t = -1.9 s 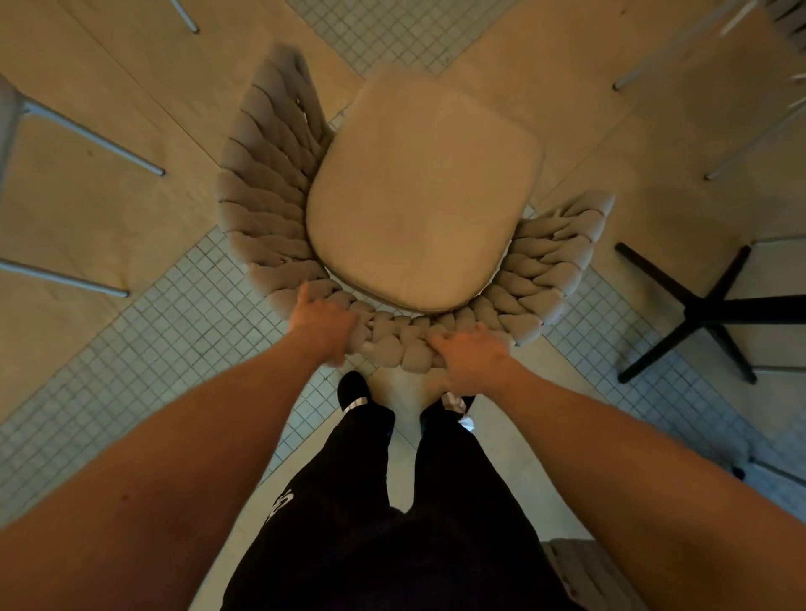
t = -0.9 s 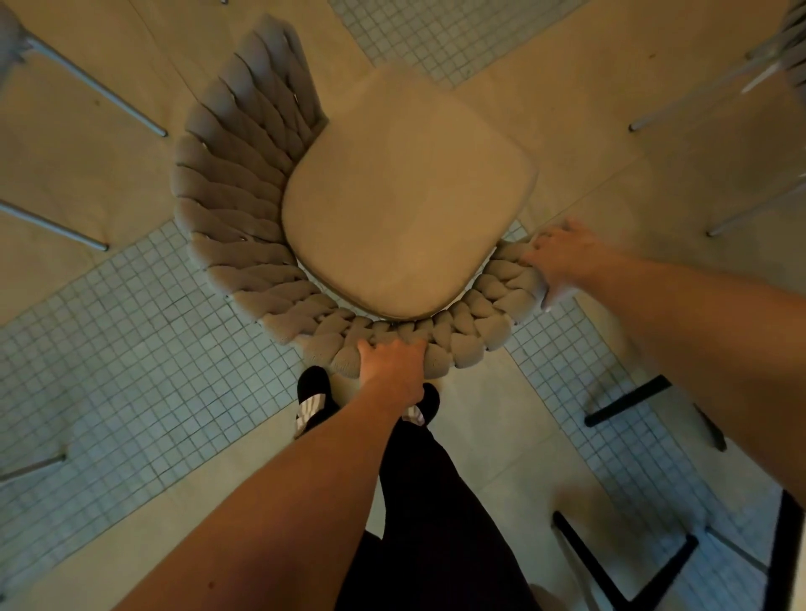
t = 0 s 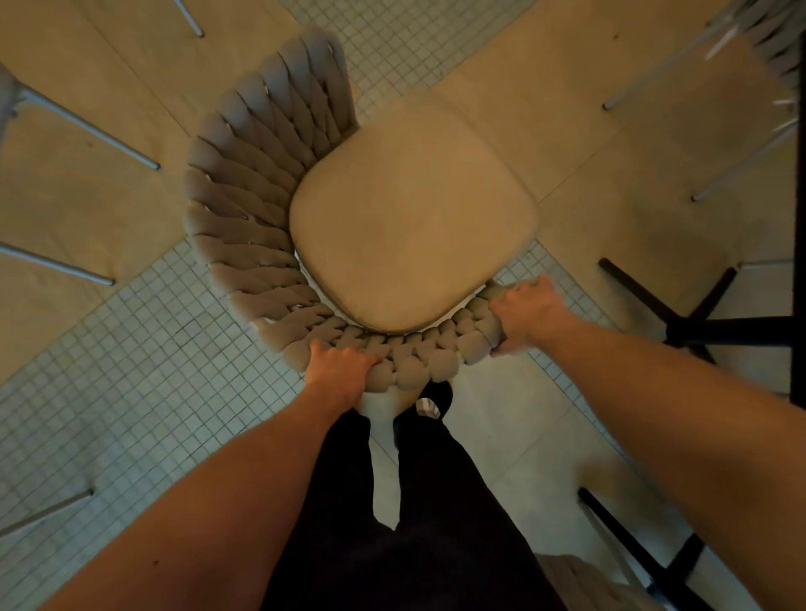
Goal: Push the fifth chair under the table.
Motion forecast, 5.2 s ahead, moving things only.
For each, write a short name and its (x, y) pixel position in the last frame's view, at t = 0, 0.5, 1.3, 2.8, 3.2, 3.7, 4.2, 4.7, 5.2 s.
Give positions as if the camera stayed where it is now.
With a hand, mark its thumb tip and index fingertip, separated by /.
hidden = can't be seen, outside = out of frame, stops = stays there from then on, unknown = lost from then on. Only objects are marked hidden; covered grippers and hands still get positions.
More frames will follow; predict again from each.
beige woven-back armchair: (384, 224) (405, 240) (399, 256) (385, 238) (385, 238) (391, 229) (406, 243) (444, 267) (499, 296)
left hand: (359, 376)/(378, 354) (293, 342)/(313, 332) (255, 336)/(285, 293) (184, 218)/(218, 183) (201, 188)/(249, 154) (210, 159)/(282, 147) (252, 153)/(269, 163) (299, 173)/(312, 186) (371, 217)/(379, 224)
right hand: (485, 356)/(505, 322) (409, 409)/(442, 374) (325, 410)/(375, 361) (211, 278)/(288, 276) (199, 254)/(280, 265) (198, 217)/(276, 250) (219, 229)/(267, 265) (270, 255)/(308, 288) (347, 303)/(376, 331)

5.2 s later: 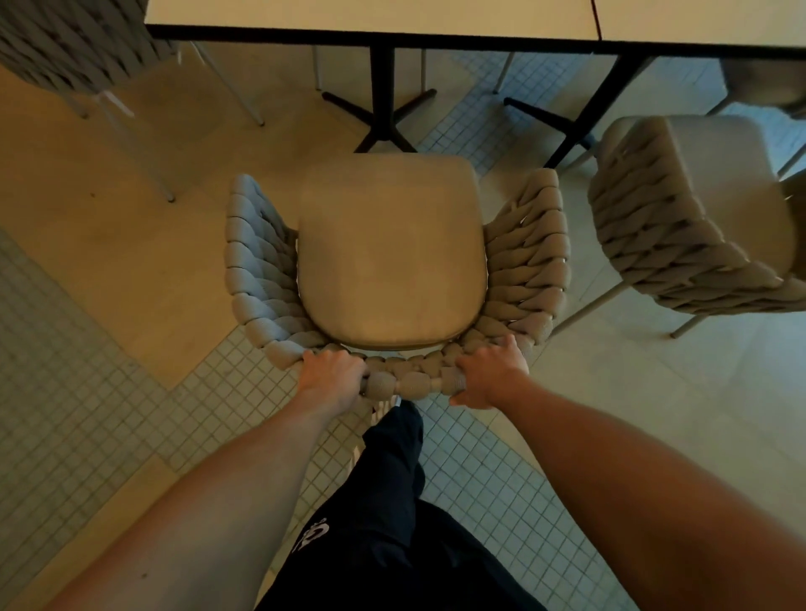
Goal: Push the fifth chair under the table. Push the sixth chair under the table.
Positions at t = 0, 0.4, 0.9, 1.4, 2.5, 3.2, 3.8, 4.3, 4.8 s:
beige woven-back armchair: (394, 267) (399, 227) (401, 212) (402, 213) (408, 198) stops
left hand: (355, 389)/(359, 380) (368, 326)/(368, 315) (366, 300)/(373, 296) (391, 293)/(383, 285) (230, 331)/(190, 312) (13, 323)/outside outside outside outside
right hand: (446, 397)/(462, 367) (454, 330)/(468, 307) (455, 307)/(465, 282) (458, 298)/(465, 267) (295, 309)/(302, 267) (88, 292)/(111, 245) (4, 167)/(32, 138) outside/(3, 81) outside

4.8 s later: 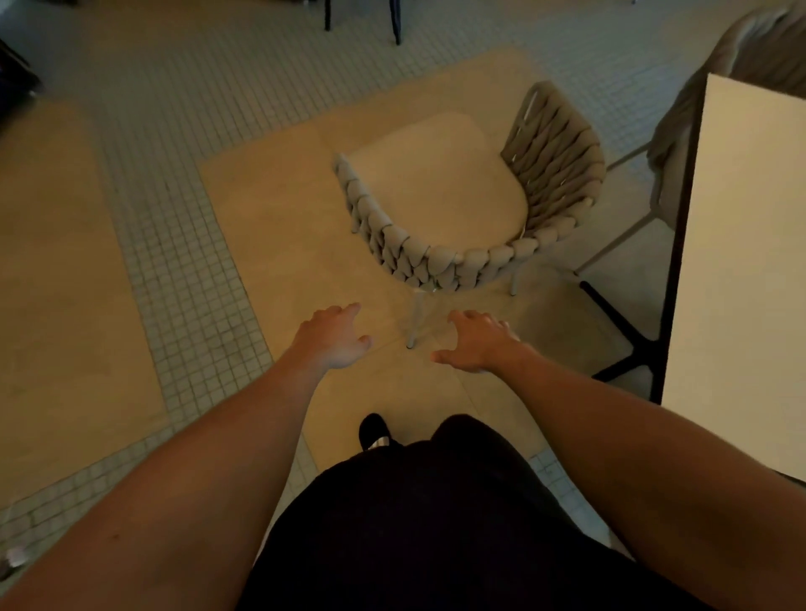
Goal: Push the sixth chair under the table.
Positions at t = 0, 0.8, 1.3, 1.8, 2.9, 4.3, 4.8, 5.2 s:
beige woven-back armchair: (453, 195) (452, 190) (451, 192) (458, 198) (461, 198) (460, 205) stops
left hand: (373, 334)/(355, 301) (390, 212)/(379, 239) (377, 210)/(379, 233) (347, 157)/(356, 176) (443, 231)/(417, 207) (399, 245)/(403, 255) (355, 190)/(358, 194) (361, 229)/(372, 219)
right hand: (431, 354)/(452, 317) (481, 254)/(495, 233) (490, 263)/(503, 245) (419, 260)/(454, 255) (495, 290)/(487, 262) (497, 278)/(501, 265) (401, 268)/(428, 265) (443, 290)/(451, 272)

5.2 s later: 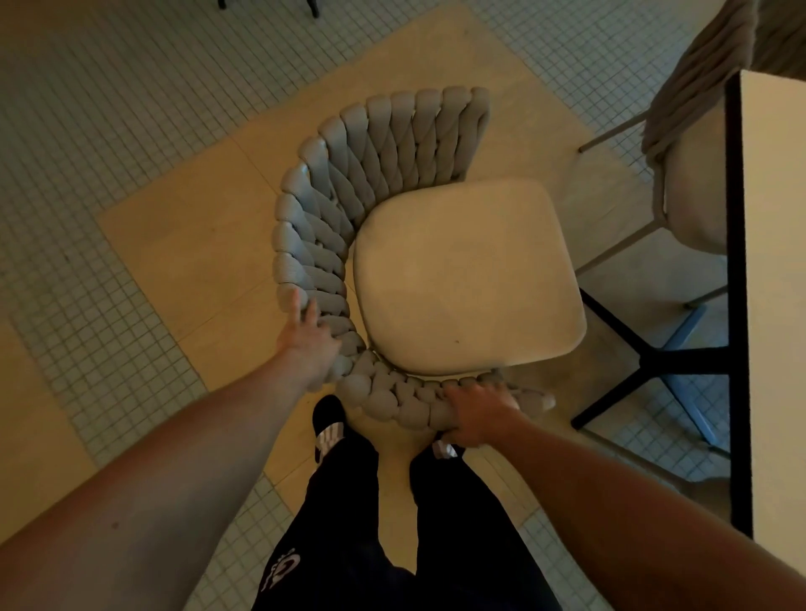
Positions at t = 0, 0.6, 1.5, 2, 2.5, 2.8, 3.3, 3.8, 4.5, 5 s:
beige woven-back armchair: (438, 272) (437, 273) (414, 278) (411, 276) (410, 273) (410, 273) (410, 273) (410, 273) (393, 261) (401, 264)
left hand: (318, 372)/(331, 343) (402, 407)/(418, 399) (311, 403)/(322, 385) (269, 336)/(277, 298) (169, 297)/(178, 253) (153, 262)/(166, 221) (160, 187)/(188, 152) (164, 158)/(217, 132) (213, 177)/(282, 174) (275, 171)/(297, 186)
right hand: (446, 443)/(449, 399) (461, 435)/(477, 398) (352, 436)/(392, 400) (286, 388)/(339, 349) (211, 358)/(278, 319) (178, 307)/(265, 287) (184, 250)/(270, 249) (186, 230)/(269, 256) (202, 240)/(263, 267) (230, 263)/(267, 276)

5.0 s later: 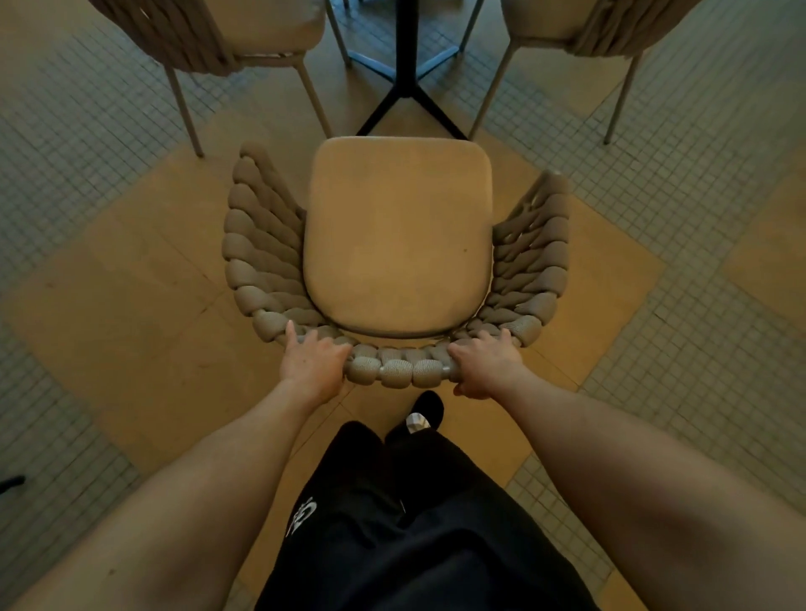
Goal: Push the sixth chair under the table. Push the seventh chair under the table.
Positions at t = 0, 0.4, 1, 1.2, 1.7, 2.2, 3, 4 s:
beige woven-back armchair: (397, 254) (401, 239) (414, 172) (414, 157) (418, 156) (423, 153) (434, 146) (434, 146)
left hand: (342, 368)/(350, 349) (352, 335)/(359, 325) (387, 237)/(390, 233) (382, 213)/(387, 210) (387, 211)/(393, 206) (396, 206)/(394, 197) (338, 190)/(314, 175) (56, 228)/(42, 219)
right hand: (453, 389)/(453, 356) (465, 351)/(466, 333) (495, 243)/(487, 226) (490, 219)/(485, 208) (498, 214)/(489, 204) (494, 209)/(489, 192) (427, 164)/(422, 139) (133, 190)/(144, 156)

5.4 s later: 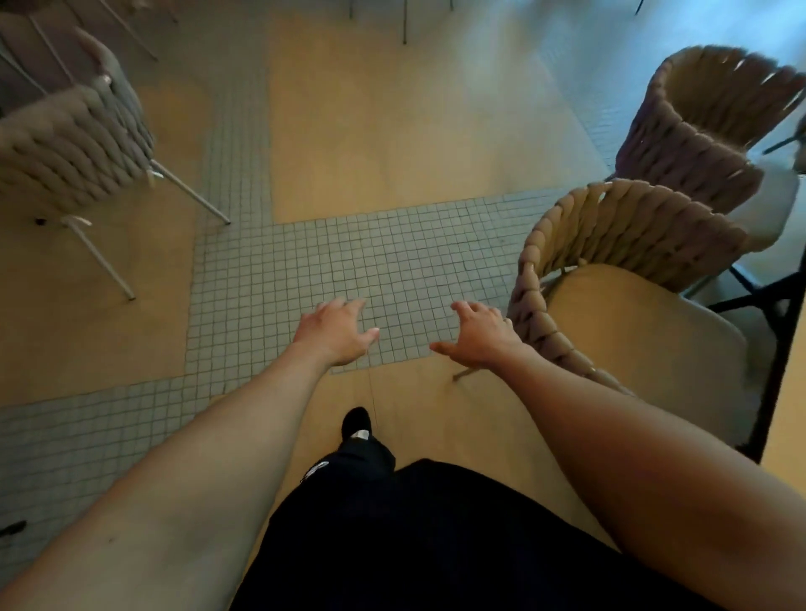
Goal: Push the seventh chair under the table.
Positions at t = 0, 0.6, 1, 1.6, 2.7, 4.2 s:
beige woven-back armchair: (630, 321) (630, 321) (630, 321) (630, 321) (619, 303) (636, 315)
left hand: (379, 326)/(360, 294) (420, 204)/(416, 179) (488, 173)/(490, 151) (553, 179)/(576, 166) (561, 196)/(567, 213) (601, 200)/(609, 213)
right hand: (430, 342)/(453, 302) (450, 230)/(484, 218) (506, 200)/(541, 201) (546, 207)/(576, 229) (526, 229)/(535, 252) (570, 226)/(589, 258)

